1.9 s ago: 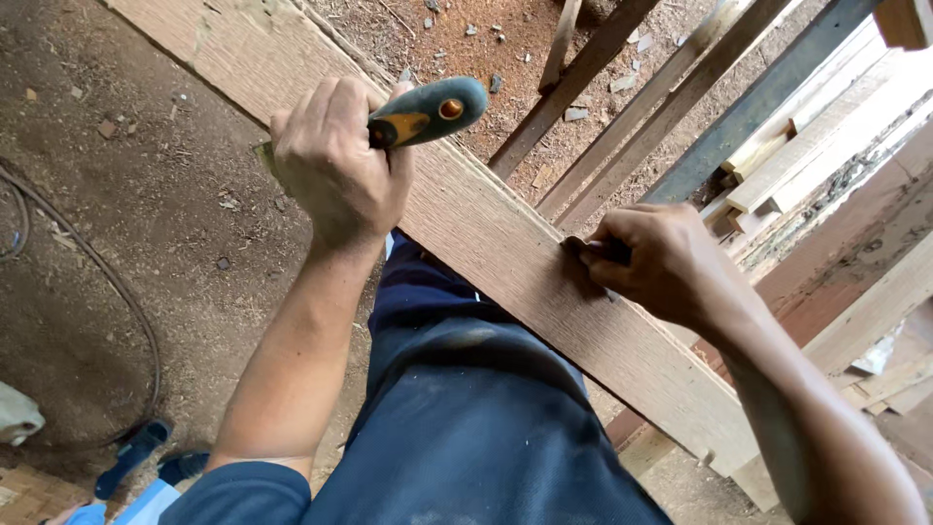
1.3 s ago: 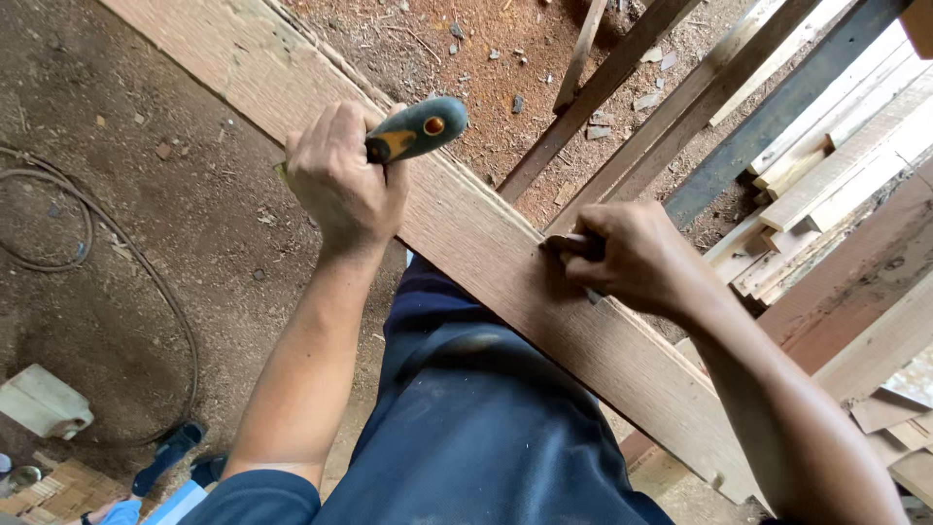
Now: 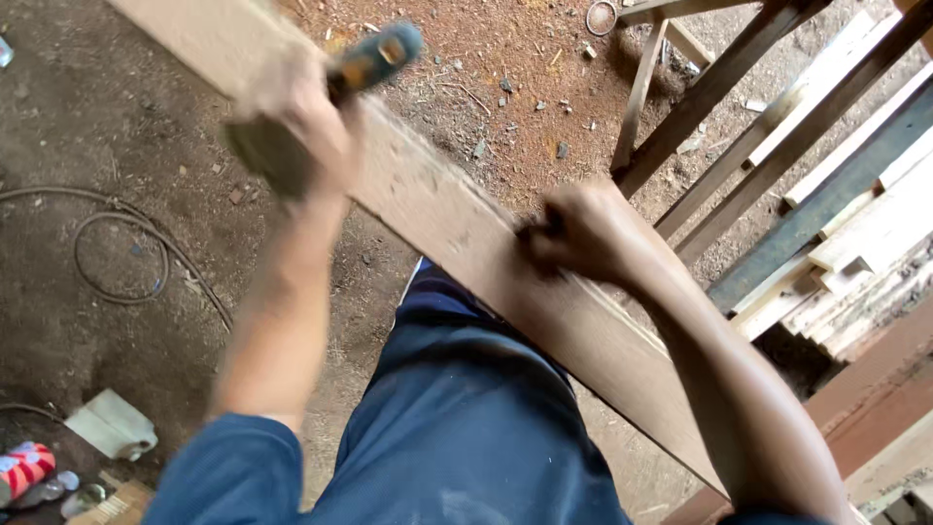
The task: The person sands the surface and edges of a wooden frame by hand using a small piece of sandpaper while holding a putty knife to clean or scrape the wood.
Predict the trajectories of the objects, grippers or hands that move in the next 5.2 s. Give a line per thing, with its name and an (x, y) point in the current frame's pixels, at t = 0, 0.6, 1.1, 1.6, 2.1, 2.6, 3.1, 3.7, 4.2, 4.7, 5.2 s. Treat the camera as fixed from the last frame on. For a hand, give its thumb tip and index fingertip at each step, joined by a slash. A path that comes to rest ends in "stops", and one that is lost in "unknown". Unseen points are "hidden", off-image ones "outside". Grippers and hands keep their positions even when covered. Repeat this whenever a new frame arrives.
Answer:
putty knife with grey and orange handle: (329, 88) (327, 79) (320, 81) (433, 171) (591, 339) (614, 364) (653, 390) (718, 419) outside outside outside
folded piece of brown sandpaper: (536, 238) (471, 209) (424, 174) outside (672, 459) (668, 500) outside outside outside hidden hidden
left hand: (340, 66)/(339, 95) (344, 39)/(329, 78) (333, 49)/(325, 76) (481, 171)/(445, 165) (614, 358)/(621, 339) (630, 376)/(645, 360) (667, 397)/(680, 385) (715, 443)/(729, 423) outside (720, 511)/(791, 498) (725, 493)/(771, 475)
right hand: (539, 238)/(562, 237) (471, 230)/(488, 215) (440, 180)/(456, 165) outside (651, 459)/(684, 450) (664, 489)/(706, 489) outside outside/(662, 523) outside/(663, 519) outside outside

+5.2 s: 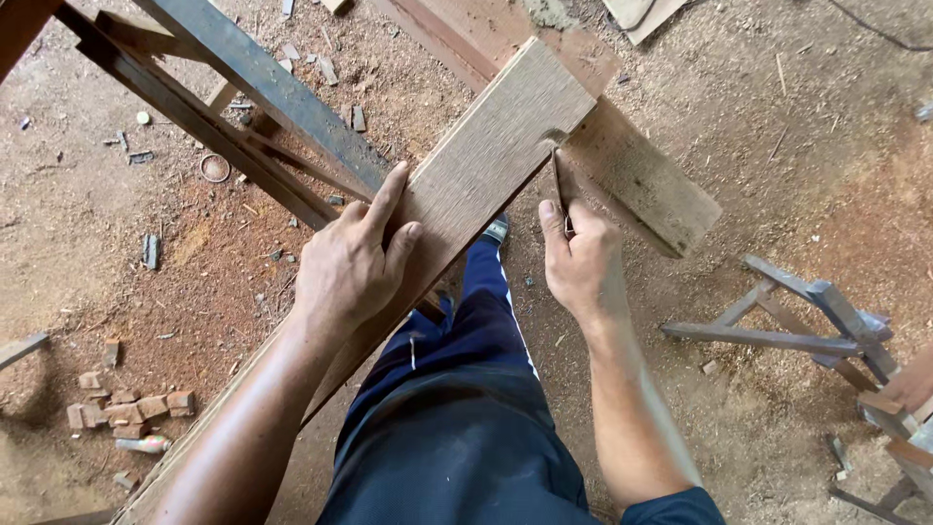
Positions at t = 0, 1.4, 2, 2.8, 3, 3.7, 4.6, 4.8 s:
putty knife with grey and orange handle: (563, 219) (381, 445) (634, 173) (631, 168) (634, 165) (586, 184) (316, 289) (343, 237)
folded piece of brown sandpaper: hidden hidden hidden hidden hidden hidden (580, 278) (580, 233)
left hand: (415, 227)/(397, 163) (409, 198)/(392, 173) (421, 212)/(404, 149) (425, 207)/(410, 147) (428, 205)/(411, 143) (424, 208)/(411, 149) (369, 304)/(351, 263) (389, 238)/(356, 224)
right hand: (544, 204)/(556, 184) (359, 442)/(327, 404) (618, 148)/(613, 157) (619, 132)/(617, 152) (624, 129)/(621, 151) (582, 177)/(594, 125) (593, 280)/(588, 208) (581, 240)/(597, 191)

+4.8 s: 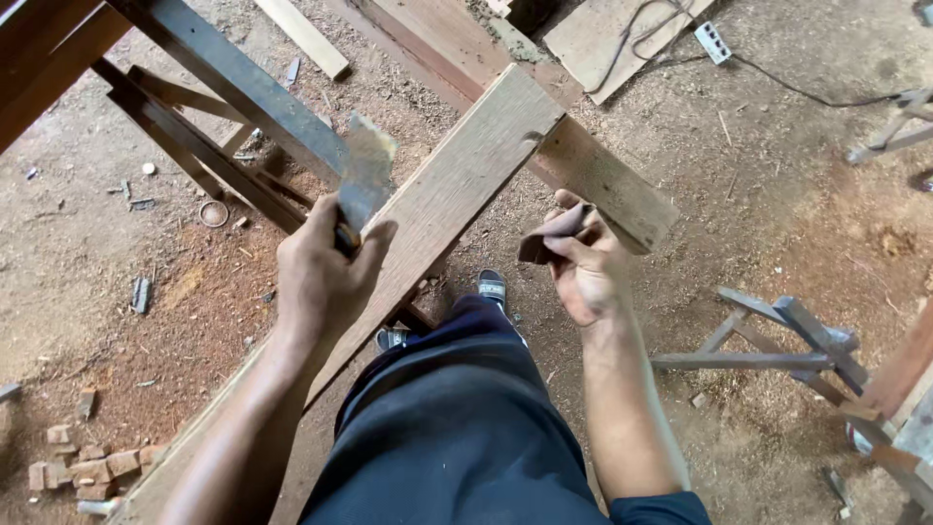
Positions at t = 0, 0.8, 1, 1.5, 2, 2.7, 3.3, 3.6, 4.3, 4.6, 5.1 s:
putty knife with grey and orange handle: (348, 226) (416, 144) (412, 145) (410, 153) (409, 148) (415, 145) (377, 178) (378, 169) (380, 157) stops
folded piece of brown sandpaper: (553, 236) (539, 139) (531, 140) (547, 120) (500, 156) (597, 108) (531, 164) (498, 198) (485, 206) (482, 206) (495, 192)
left hand: (389, 227)/(360, 218) (438, 142)/(408, 130) (431, 140)/(401, 127) (422, 144)/(397, 142) (428, 143)/(399, 134) (426, 144)/(400, 130) (418, 181)/(376, 177) (429, 189)/(373, 166) (430, 177)/(378, 153) stops
right hand: (553, 240)/(565, 200) (542, 132)/(541, 119) (519, 157)/(534, 123) (530, 154)/(527, 146) (495, 177)/(490, 177) (585, 92)/(589, 88) (537, 128)/(539, 155) (502, 166)/(512, 195) (498, 174)/(504, 202) (489, 178)/(498, 207) (504, 164)/(503, 181)

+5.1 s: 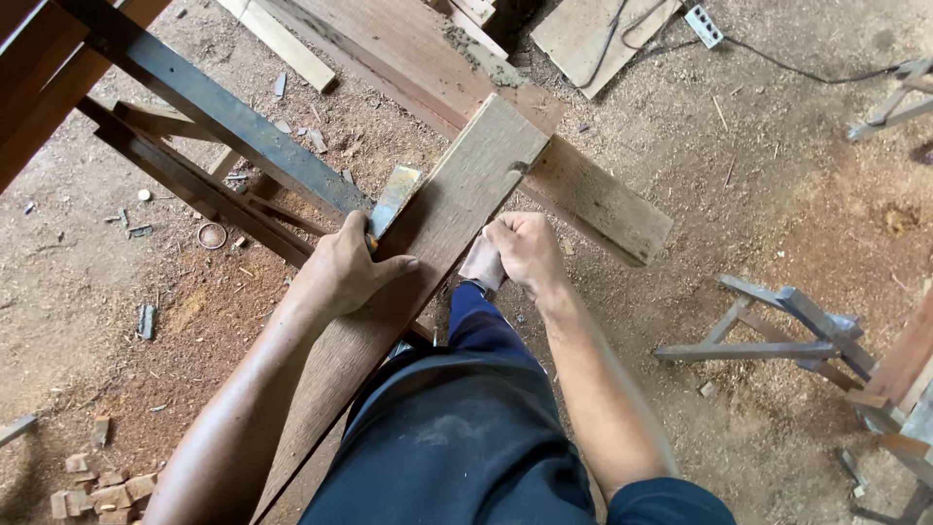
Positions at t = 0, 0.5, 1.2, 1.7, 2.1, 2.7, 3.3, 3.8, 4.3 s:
putty knife with grey and orange handle: (369, 238) (371, 240) (371, 232) (409, 216) (409, 217) (392, 221) (286, 354) (320, 347) (328, 336)
folded piece of brown sandpaper: (484, 258) (490, 253) (520, 208) (530, 207) (534, 197) (467, 266) (501, 235) (504, 238) (464, 332)
left hand: (418, 264)/(366, 233) (422, 264)/(369, 239) (421, 257)/(368, 230) (455, 224)/(401, 210) (454, 225)/(400, 216) (439, 226)/(389, 213) (332, 349)/(293, 340) (333, 329)/(314, 343) (331, 319)/(314, 325)
right hand: (491, 230)/(490, 247) (500, 216)/(496, 246) (540, 179)/(537, 206) (544, 164)/(545, 199) (548, 156)/(544, 190) (489, 224)/(489, 240) (509, 204)/(506, 231) (511, 202)/(503, 226) (467, 316)/(478, 308)

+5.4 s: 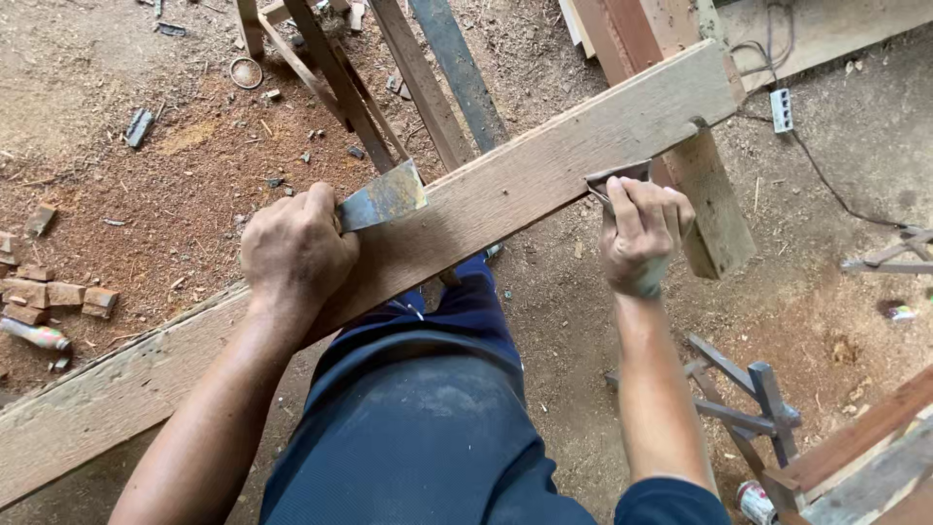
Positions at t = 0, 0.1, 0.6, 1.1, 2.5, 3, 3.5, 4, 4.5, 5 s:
putty knife with grey and orange handle: (335, 220) (338, 222) (332, 230) (321, 215) (328, 221) (323, 216) (324, 213) (319, 217) (65, 324) (237, 405)
folded piece of brown sandpaper: (614, 182) (614, 183) (599, 203) (561, 214) (496, 240) (604, 186) (632, 174) (441, 276) (423, 288) (552, 174)
left hand: (332, 203)/(327, 221) (328, 207)/(328, 224) (323, 229)/(321, 235) (305, 206)/(316, 226) (324, 201)/(320, 219) (313, 206)/(321, 218) (322, 195)/(321, 219) (318, 195)/(316, 222) (54, 330)/(76, 346) (261, 411)/(242, 361)
right hand: (604, 187)/(612, 182) (602, 189)/(610, 183) (596, 201)/(597, 199) (561, 214)/(559, 208) (500, 245)/(493, 236) (598, 183)/(594, 177) (627, 179)/(624, 173) (461, 272)/(451, 261) (425, 298)/(431, 295) (542, 173)/(537, 157)

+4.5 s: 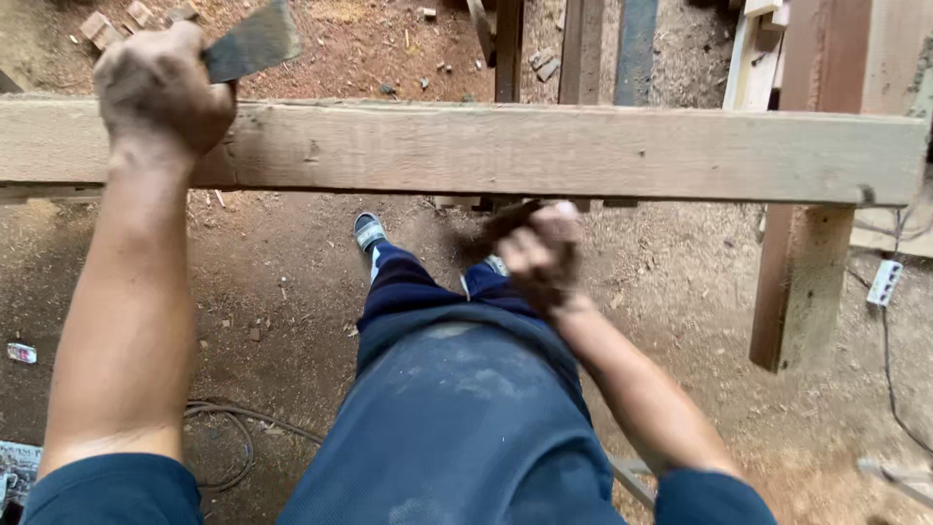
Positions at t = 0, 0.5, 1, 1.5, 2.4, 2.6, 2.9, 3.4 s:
putty knife with grey and orange handle: (201, 66) (297, 212) (280, 225) (258, 221) (568, 280) (583, 296) (250, 145) (242, 73)
folded piece of brown sandpaper: (503, 226) (710, 172) (731, 128) (728, 77) (697, 98) (704, 95) (679, 139) (543, 212)
left hand: (190, 64)/(196, 90) (313, 232)/(325, 178) (286, 222)/(257, 166) (247, 205)/(192, 165) (574, 247)/(527, 199) (596, 265)/(575, 214) (265, 127)/(259, 117) (226, 82)/(238, 65)
right hand: (499, 235)/(506, 237) (700, 166)/(704, 149) (747, 118)/(742, 109) (741, 95)/(746, 88) (695, 102)/(702, 102) (704, 97)/(716, 95) (685, 135)/(686, 128) (558, 212)/(551, 205)

